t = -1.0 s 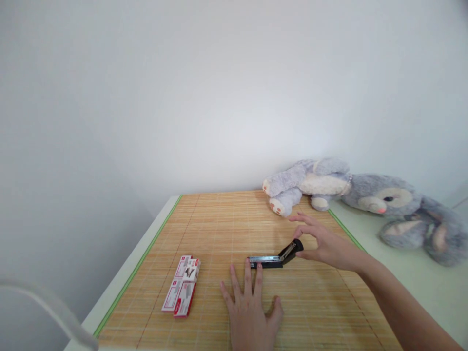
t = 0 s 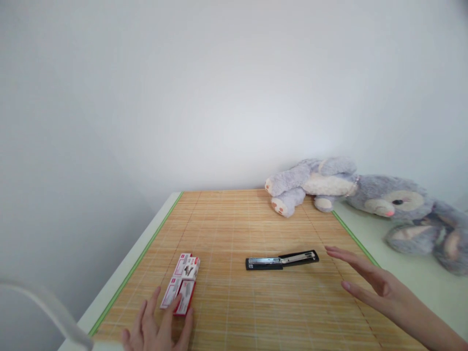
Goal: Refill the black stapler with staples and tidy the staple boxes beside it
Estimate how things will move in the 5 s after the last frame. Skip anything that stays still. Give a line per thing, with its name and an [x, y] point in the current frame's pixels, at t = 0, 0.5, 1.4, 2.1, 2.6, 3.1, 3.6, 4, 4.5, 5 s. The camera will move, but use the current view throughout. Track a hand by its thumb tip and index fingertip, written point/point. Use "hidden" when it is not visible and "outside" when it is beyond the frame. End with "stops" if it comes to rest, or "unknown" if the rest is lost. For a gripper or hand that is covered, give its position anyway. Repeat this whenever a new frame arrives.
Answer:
black stapler: [281, 261] [281, 261] [281, 261] [281, 261] [281, 261] [281, 261] [281, 261] [284, 286] stops
red and white staple box with staples picture: [185, 297] [262, 299] [281, 296] [274, 297] [281, 296] [279, 300] [278, 303] [282, 311] stops
left hand: [183, 309]/[178, 297] [254, 314]/[260, 285] [255, 308]/[258, 291] [256, 310]/[258, 291] [256, 311]/[258, 290] [273, 318]/[271, 291] [255, 273]/[254, 258] [266, 298]/[266, 280] stops
right hand: [344, 284]/[333, 252] [306, 285]/[296, 271] [297, 305]/[286, 284] [279, 292]/[275, 294] [295, 303]/[289, 285] [291, 315]/[281, 298] [274, 302]/[269, 298] [274, 285]/[269, 284] [272, 288]/[265, 282] [276, 298]/[271, 291]

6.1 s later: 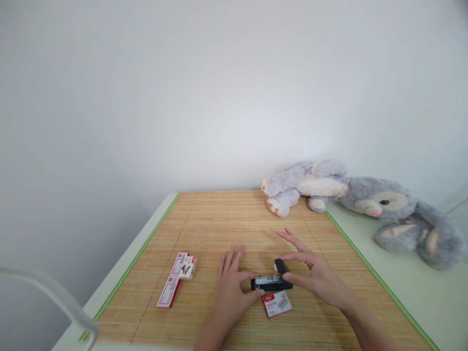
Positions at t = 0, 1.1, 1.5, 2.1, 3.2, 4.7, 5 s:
black stapler: [273, 281] [280, 270] [282, 271] [281, 290] [266, 283] stops
red and white staple box with staples picture: [277, 304] [279, 304] [262, 294] [261, 294] [254, 295] [259, 301] hidden
white staple box with pink border: [169, 292] [169, 292] [169, 292] [169, 292] [169, 292] [252, 292] [254, 294]
left hand: [262, 294]/[260, 277] [284, 317]/[275, 299] [270, 307]/[255, 290] [257, 315]/[258, 281] [266, 319]/[260, 280] [256, 324]/[251, 272] [258, 314]/[254, 285]
right hand: [284, 276]/[279, 264] [283, 274]/[286, 273] [286, 276]/[289, 275] [301, 317]/[284, 286] [273, 314]/[269, 283] [273, 315]/[272, 287] [275, 314]/[271, 291]

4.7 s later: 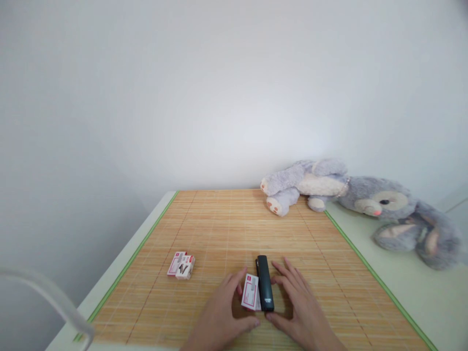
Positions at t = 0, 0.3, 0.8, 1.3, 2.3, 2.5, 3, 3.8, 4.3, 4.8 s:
white staple box with pink border: [175, 263] [175, 263] [175, 263] [175, 263] [254, 294] [254, 292] [254, 293] [254, 293] [254, 293] [261, 289]
small white box with staple remover picture: [185, 267] [185, 267] [185, 267] [185, 267] [185, 267] [185, 267] [188, 267] [252, 264] [251, 264] [255, 265]
left hand: [254, 325]/[249, 271] [256, 314]/[252, 285] [264, 333]/[257, 271] [173, 273]/[176, 250] [254, 313]/[256, 280] [256, 316]/[258, 280] [183, 264]/[181, 265] [249, 254]/[251, 256] [239, 264]/[239, 257] [262, 293]/[249, 270]
right hand: [271, 315]/[270, 286] [273, 314]/[269, 291] [272, 316]/[270, 296] [272, 314]/[269, 290] [273, 315]/[268, 291] [272, 315]/[268, 293] [271, 320]/[270, 269] stops

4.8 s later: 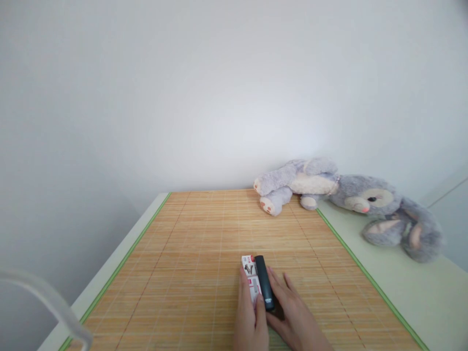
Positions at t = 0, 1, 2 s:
black stapler: [265, 283] [329, 274] [328, 271]
white staple box with pink border: [254, 290] [321, 285] [319, 281]
small white box with staple remover picture: [249, 266] [307, 260] [306, 256]
left hand: [255, 294]/[242, 270] [311, 293]/[307, 257] [247, 292]/[239, 263]
right hand: [267, 309]/[262, 270] [333, 302]/[326, 270] [290, 317]/[282, 287]

